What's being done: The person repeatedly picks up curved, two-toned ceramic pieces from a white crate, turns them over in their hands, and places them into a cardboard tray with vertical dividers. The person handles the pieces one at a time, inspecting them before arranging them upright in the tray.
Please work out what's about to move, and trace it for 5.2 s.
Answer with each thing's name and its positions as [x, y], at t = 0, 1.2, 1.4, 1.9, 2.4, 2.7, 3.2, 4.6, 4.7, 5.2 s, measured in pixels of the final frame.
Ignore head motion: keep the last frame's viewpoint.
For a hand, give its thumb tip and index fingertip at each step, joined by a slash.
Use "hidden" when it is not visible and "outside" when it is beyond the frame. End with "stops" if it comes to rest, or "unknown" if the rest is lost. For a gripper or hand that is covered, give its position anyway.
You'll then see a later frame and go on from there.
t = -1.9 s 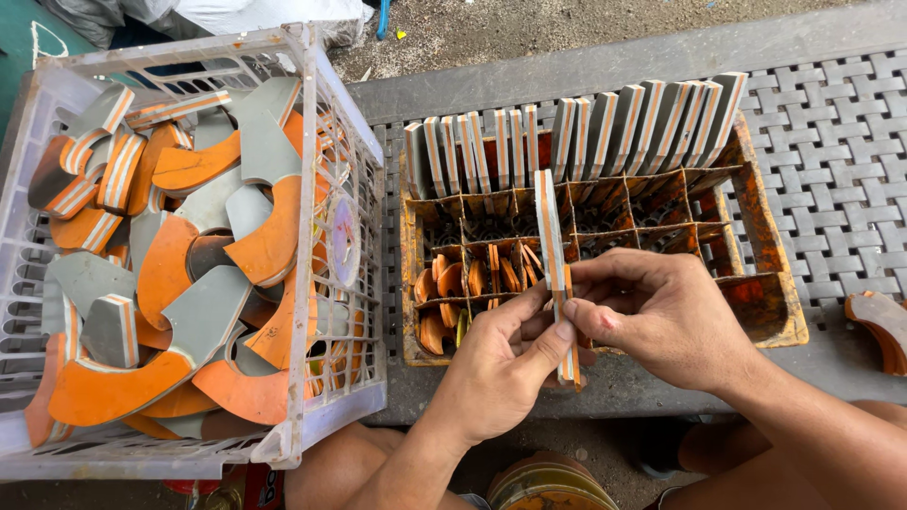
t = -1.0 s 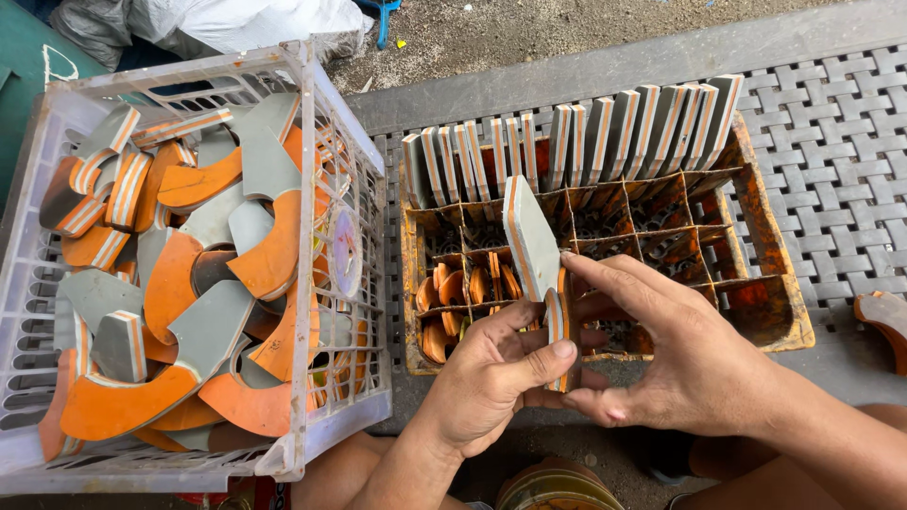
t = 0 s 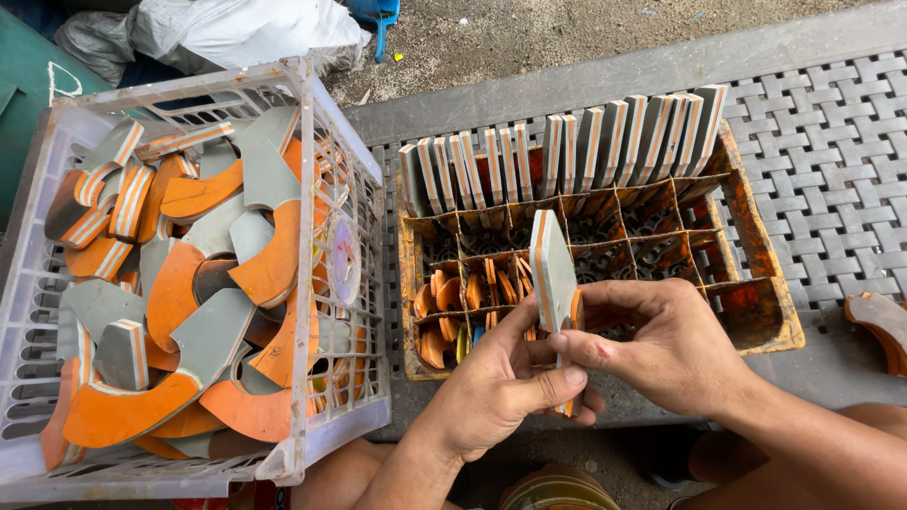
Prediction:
grey foam toy knife with orange handle: [557, 297] [586, 291] [585, 295] [589, 243] [591, 252] [607, 260] [523, 255] [532, 254] [562, 257] [551, 259]
left hand: [576, 369]/[581, 305] [613, 426]/[584, 359] [608, 422]/[578, 365] [571, 330]/[559, 311] [565, 329]/[582, 312] [573, 340]/[584, 321] [495, 302]/[514, 286] [545, 336]/[523, 308] [565, 345]/[542, 311] [577, 351]/[550, 312]
right hand: [567, 344]/[562, 315] [606, 328]/[629, 322] [599, 336]/[624, 327] [585, 307]/[602, 291] [585, 312]/[625, 318] [594, 306]/[580, 271] [598, 311]/[568, 283] [618, 254]/[622, 268] [596, 285]/[596, 279] [592, 315]/[581, 269]

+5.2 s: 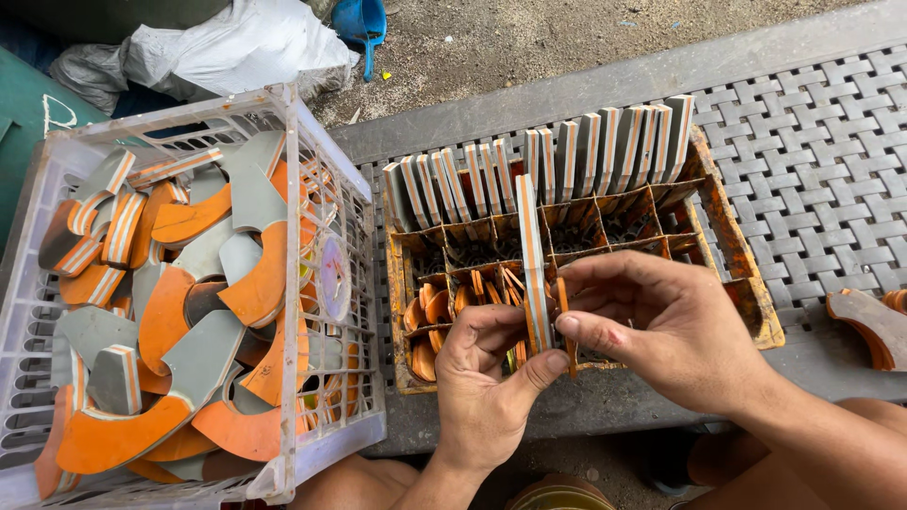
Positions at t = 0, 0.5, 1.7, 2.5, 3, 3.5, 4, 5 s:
grey foam toy knife with orange handle: [534, 269] [539, 271] [577, 282] [573, 284] [572, 284] [565, 286] [553, 296] [619, 317]
curved orange handle piece: [565, 319] [555, 314] [586, 359] [585, 358] [585, 360] [576, 362] [573, 342] hidden
left hand: [563, 358]/[536, 321] [567, 363]/[538, 318] [559, 335]/[560, 323] [555, 331]/[566, 336] [552, 332]/[562, 336] [548, 329]/[557, 334] [562, 354]/[574, 324] [600, 388]/[607, 373]
right hand: [577, 322]/[565, 277] [568, 331]/[558, 293] [574, 312]/[549, 294] [565, 308]/[545, 285] [564, 310]/[542, 287] [557, 312]/[536, 291] [581, 320]/[547, 300] [575, 369]/[546, 338]

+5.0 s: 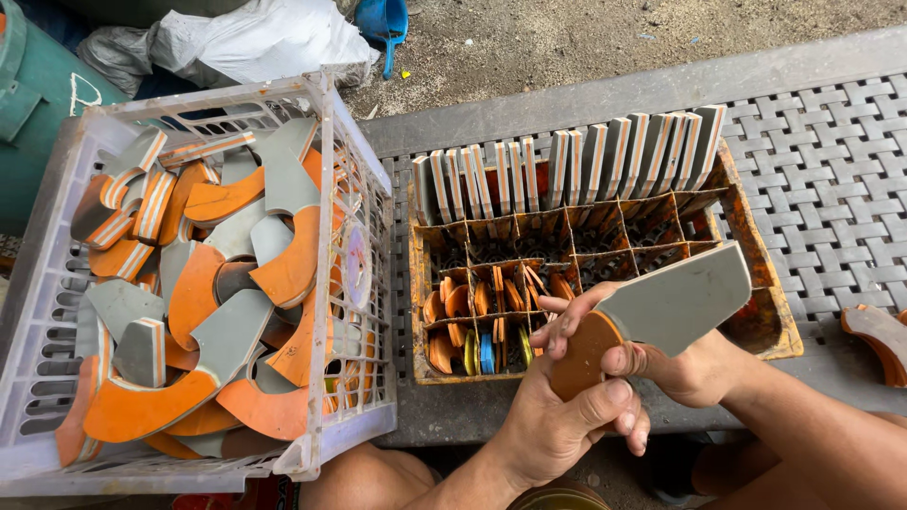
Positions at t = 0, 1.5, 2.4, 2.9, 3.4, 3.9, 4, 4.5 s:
grey foam toy knife with orange handle: [645, 315] [554, 290] [590, 286] [602, 278] [587, 279] [558, 341] [598, 353] [583, 374]
curved orange handle piece: hidden hidden [596, 349] [594, 358] [584, 367] [573, 376] [594, 407] [604, 435]
left hand: [623, 384]/[629, 370] [593, 357]/[564, 330] [572, 337]/[567, 319] [573, 328]/[571, 327] [580, 334]/[565, 327] [531, 307]/[590, 331] [554, 317]/[617, 345] [592, 342]/[619, 381]
right hand: [602, 364]/[568, 334] [568, 361]/[562, 314] [603, 310]/[562, 282] [580, 310]/[566, 291] [571, 310]/[561, 284] [593, 361]/[554, 309] [643, 308]/[569, 310] [598, 334]/[564, 352]

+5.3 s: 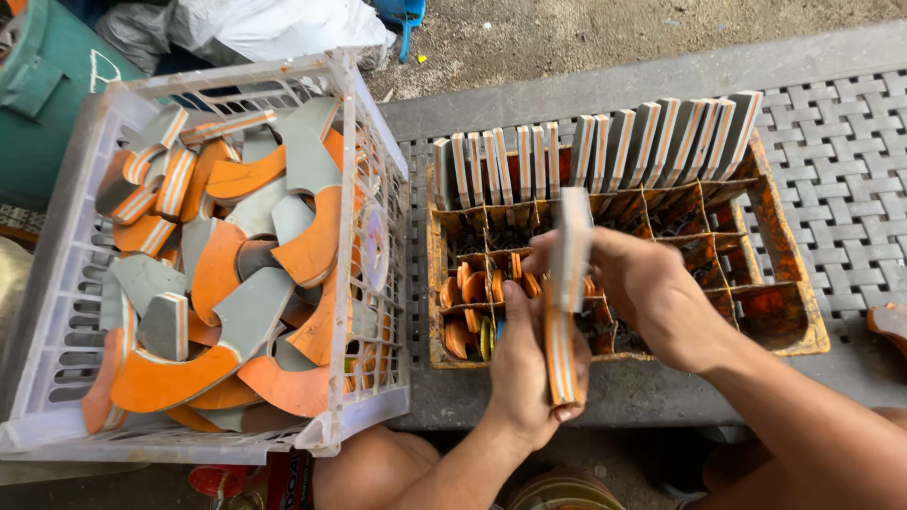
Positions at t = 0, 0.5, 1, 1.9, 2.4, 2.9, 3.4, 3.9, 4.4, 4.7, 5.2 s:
grey foam toy knife with orange handle: [565, 290] [625, 301] [632, 274] [600, 222] [258, 189] [172, 242] stops
grey layered foam knife blank: [738, 136] [738, 136] [738, 136] [738, 136] [738, 136] [738, 136] [738, 136] [751, 140] [685, 225] [519, 239] [502, 234]
left hand: [507, 288]/[571, 338] [612, 340]/[626, 321] [590, 329]/[606, 307] [623, 348]/[581, 297] [601, 363]/[562, 338] [559, 368]/[546, 357] [525, 348]/[493, 323] [508, 324]/[473, 315] [599, 319]/[551, 244] [534, 282]/[519, 244] [516, 283]/[509, 245]
right hand: [638, 275]/[550, 265] [623, 331]/[605, 313] [622, 308]/[604, 284] [580, 271]/[579, 253] [228, 244]/[248, 202] [614, 265]/[620, 222] [759, 156]/[760, 135] [758, 143]/[754, 102] [701, 209]/[729, 205] [600, 304]/[592, 274] [570, 330]/[587, 301]

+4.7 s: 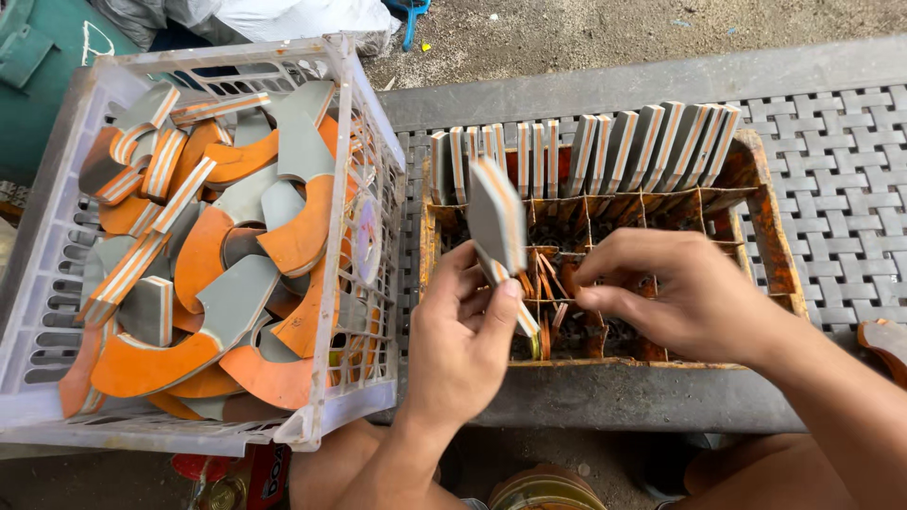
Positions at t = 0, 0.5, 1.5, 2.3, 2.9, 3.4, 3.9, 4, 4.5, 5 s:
grey layered foam knife blank: [502, 241] [483, 236] [494, 235] [511, 271] [606, 300] [677, 279] [642, 279] [643, 276] [636, 282] [623, 264]
curved reddish-brown handle piece: hidden hidden [561, 321] [623, 327] [559, 378] [572, 296] [564, 296] [564, 296] [566, 296] [573, 282]
left hand: [516, 286]/[502, 246] [497, 287]/[492, 246] [500, 289]/[499, 252] [541, 316]/[564, 284] [590, 347]/[586, 331] [573, 330]/[559, 324] [573, 322]/[555, 300] [575, 322]/[556, 300] [579, 326]/[564, 308] [577, 320]/[576, 302]
right hand: [584, 309]/[577, 277] [556, 333]/[574, 304] [587, 339]/[575, 307] [634, 292]/[625, 267] [595, 350]/[572, 316] [638, 315]/[612, 277] [591, 305]/[593, 263] [591, 304]/[593, 264] [582, 311]/[580, 275] [575, 304]/[570, 282]

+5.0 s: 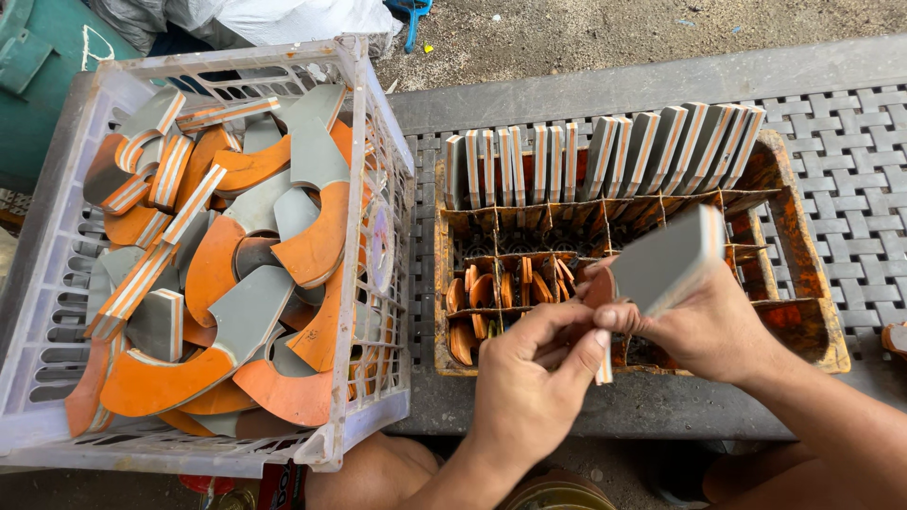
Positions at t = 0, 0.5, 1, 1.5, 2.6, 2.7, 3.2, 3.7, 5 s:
grey layered foam knife blank: [652, 276] [644, 268] [648, 267] [695, 272] [625, 259] [622, 259] [593, 251] [607, 269] [503, 255]
curved reddish-brown handle piece: [598, 293] [604, 293] [608, 291] [639, 348] hidden hidden hidden hidden hidden
left hand: [605, 332]/[602, 314] [611, 341]/[603, 307] [616, 344]/[611, 321] [622, 363]/[628, 324] [650, 383]/[630, 321] [646, 376]/[624, 311] [622, 341]/[585, 290] [603, 344]/[590, 344] [521, 289]/[529, 266]
right hand: [600, 316]/[592, 292] [608, 309]/[606, 289] [614, 310]/[611, 290] [662, 331]/[636, 281] [639, 302]/[599, 297] [635, 308]/[597, 298] [613, 307]/[605, 279] [619, 299]/[605, 282] [609, 324]/[575, 318]

